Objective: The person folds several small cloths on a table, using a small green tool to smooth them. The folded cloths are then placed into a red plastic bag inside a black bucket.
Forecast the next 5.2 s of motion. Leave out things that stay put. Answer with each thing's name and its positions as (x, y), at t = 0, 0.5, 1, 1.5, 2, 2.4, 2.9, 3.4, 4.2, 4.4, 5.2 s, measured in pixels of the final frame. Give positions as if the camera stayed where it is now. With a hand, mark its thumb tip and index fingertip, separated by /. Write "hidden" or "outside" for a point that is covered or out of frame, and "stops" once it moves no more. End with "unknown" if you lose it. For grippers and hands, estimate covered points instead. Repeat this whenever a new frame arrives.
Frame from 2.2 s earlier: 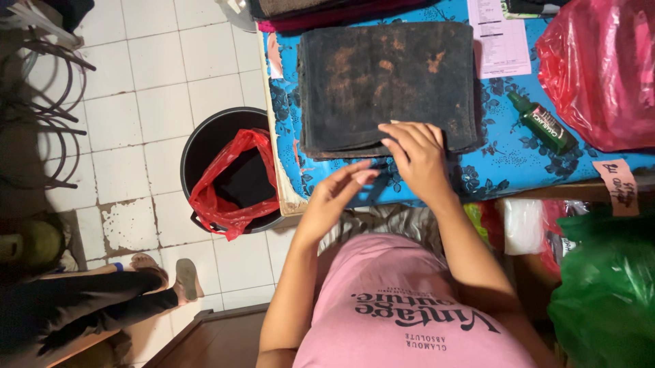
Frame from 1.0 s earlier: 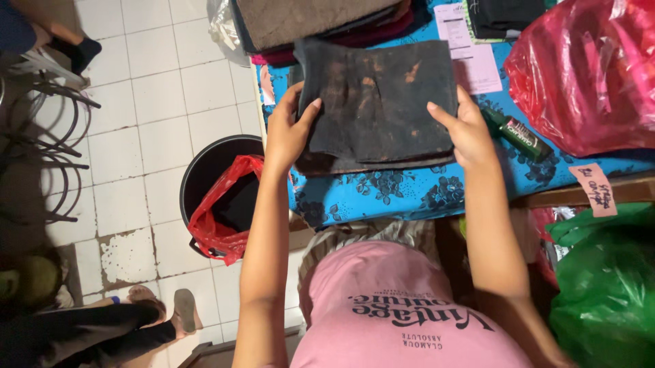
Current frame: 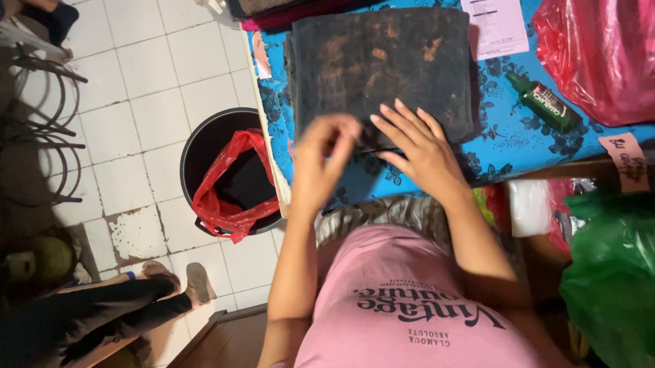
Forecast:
left hand: (350, 134)/(352, 126) (386, 177)/(389, 157) (323, 109)/(321, 102) (321, 100)/(314, 86) (321, 95)/(303, 81) (318, 97)/(280, 80) (364, 187)/(365, 181) (322, 154)/(312, 142) (300, 130)/(301, 127) (305, 105)/(306, 99) (313, 101)/(298, 85)
right hand: (384, 153)/(378, 116) (392, 140)/(391, 113) (371, 175)/(368, 155) (506, 92)/(463, 90) (440, 78)/(452, 50) (440, 95)/(467, 59) (383, 154)/(382, 124) (385, 154)/(391, 126) (501, 104)/(459, 98) (477, 66)/(449, 79) (438, 85)/(447, 61)

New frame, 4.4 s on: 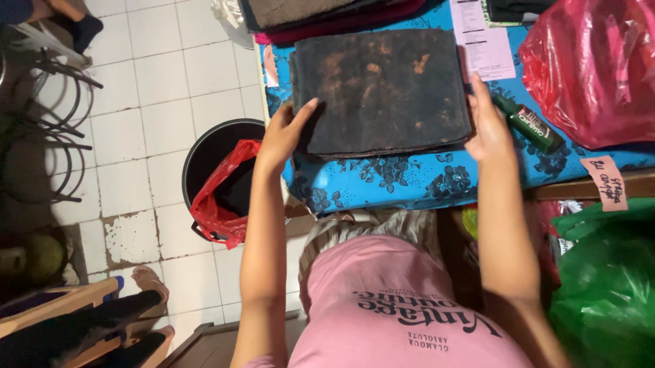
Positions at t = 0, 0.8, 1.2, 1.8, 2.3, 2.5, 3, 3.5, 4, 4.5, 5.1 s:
left hand: (312, 105)/(312, 102) (319, 101)/(306, 87) (318, 107)/(291, 99) (358, 186)/(362, 174) (348, 181)/(347, 163) (337, 174)/(340, 162) (303, 123)/(311, 121) (309, 118)/(311, 117) (327, 108)/(319, 95) (325, 109)/(317, 96) (294, 145)/(303, 148)
right hand: (473, 78)/(447, 90) (436, 94)/(445, 74) (441, 96)/(474, 66) (381, 154)/(383, 117) (351, 156)/(347, 125) (355, 151)/(360, 121) (357, 159)/(364, 142) (445, 137)/(430, 147) (445, 96)/(444, 88) (446, 97)/(451, 77) (346, 163)/(345, 125)

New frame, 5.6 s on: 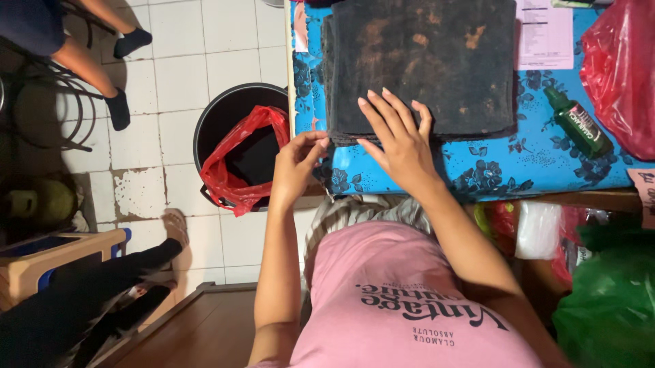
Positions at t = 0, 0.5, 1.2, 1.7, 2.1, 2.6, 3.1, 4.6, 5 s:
stack of dark stained folded cloths: (422, 67) (421, 64) (428, 62) (430, 59) (422, 64) (419, 68) (424, 68) (416, 61) (432, 52)
left hand: (325, 143)/(327, 136) (321, 134)/(323, 133) (345, 88)/(338, 85) (355, 93)/(335, 72) (352, 100)/(333, 71) (335, 112)/(327, 116) (311, 135)/(331, 144) (352, 79)/(332, 59) (371, 56)/(343, 21)
right hand: (359, 141)/(364, 101) (357, 145)/(359, 111) (354, 152)/(360, 132) (538, 116)/(480, 102) (505, 87)/(514, 64) (432, 122)/(476, 81) (364, 136)/(367, 102) (502, 98)/(509, 84) (522, 61)/(573, 27)

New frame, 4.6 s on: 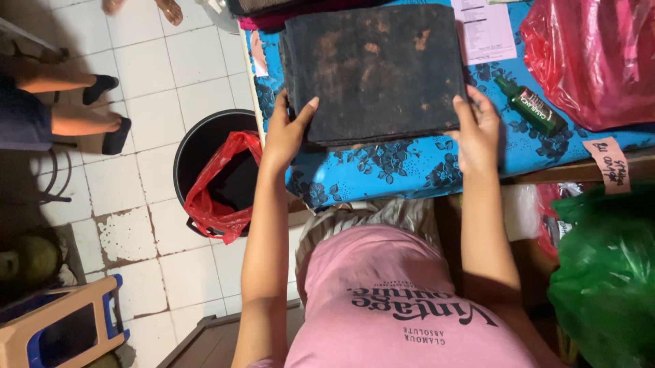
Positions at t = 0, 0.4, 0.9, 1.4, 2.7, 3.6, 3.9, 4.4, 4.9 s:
brown-topped stack of folded cloths: (281, 5) (281, 5) (281, 5) (281, 5) outside outside outside (428, 60) (431, 66)
left hand: (315, 99)/(296, 83) (328, 77)/(298, 48) (348, 69)/(325, 34) (350, 66)/(334, 32) outside outside outside (332, 124)/(310, 100) (332, 134)/(314, 113)
right hand: (457, 99)/(462, 86) (464, 66)/(501, 32) (385, 58)/(395, 21) outside outside outside outside (489, 103)/(504, 74) (483, 105)/(498, 78)

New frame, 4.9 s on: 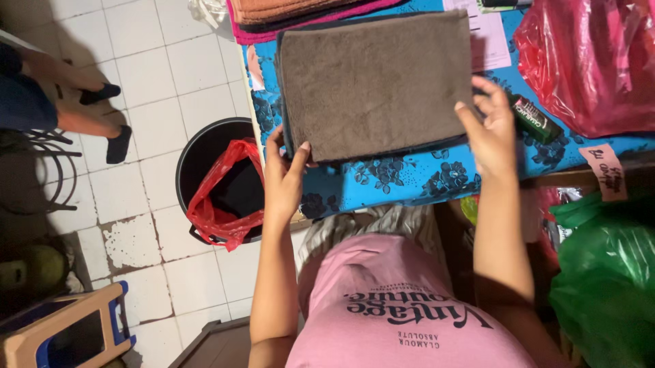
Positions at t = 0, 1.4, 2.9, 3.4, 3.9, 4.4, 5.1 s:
brown-topped stack of folded cloths: (376, 87) (363, 88) (161, 317) (170, 301) (185, 279) (199, 212) (219, 200)
left hand: (307, 145)/(290, 125) (294, 95)/(271, 123) (123, 348)/(127, 350) (128, 331)/(140, 331) (154, 305)/(157, 307) (175, 230)/(166, 229) (208, 216)/(211, 225)
right hand: (458, 109)/(471, 81) (404, 81)/(412, 74) (184, 293)/(190, 253) (190, 285)/(203, 246) (199, 270)/(215, 231) (210, 208)/(227, 180) (218, 194)/(220, 173)

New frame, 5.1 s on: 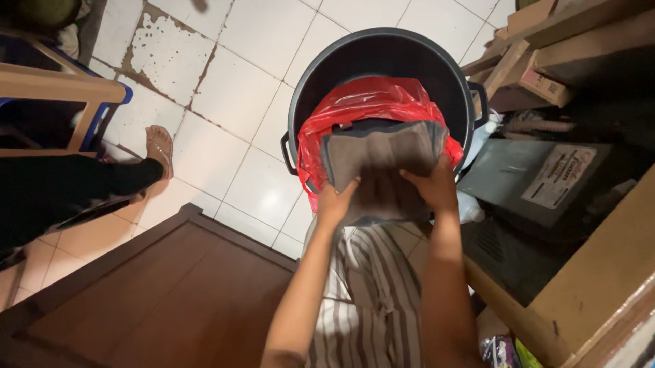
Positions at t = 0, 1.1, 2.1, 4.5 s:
brown-topped stack of folded cloths: (383, 172) (370, 138) (379, 139) (422, 147)
red plastic bag: (374, 118) (374, 118) (374, 118) (417, 142)
left hand: (357, 179)/(335, 181) (345, 151)/(325, 154) (312, 184)/(312, 181) (331, 167)/(302, 145)
right hand: (403, 172)/(429, 150) (389, 137)/(417, 114) (335, 173)/(338, 136) (522, 138)/(520, 135)

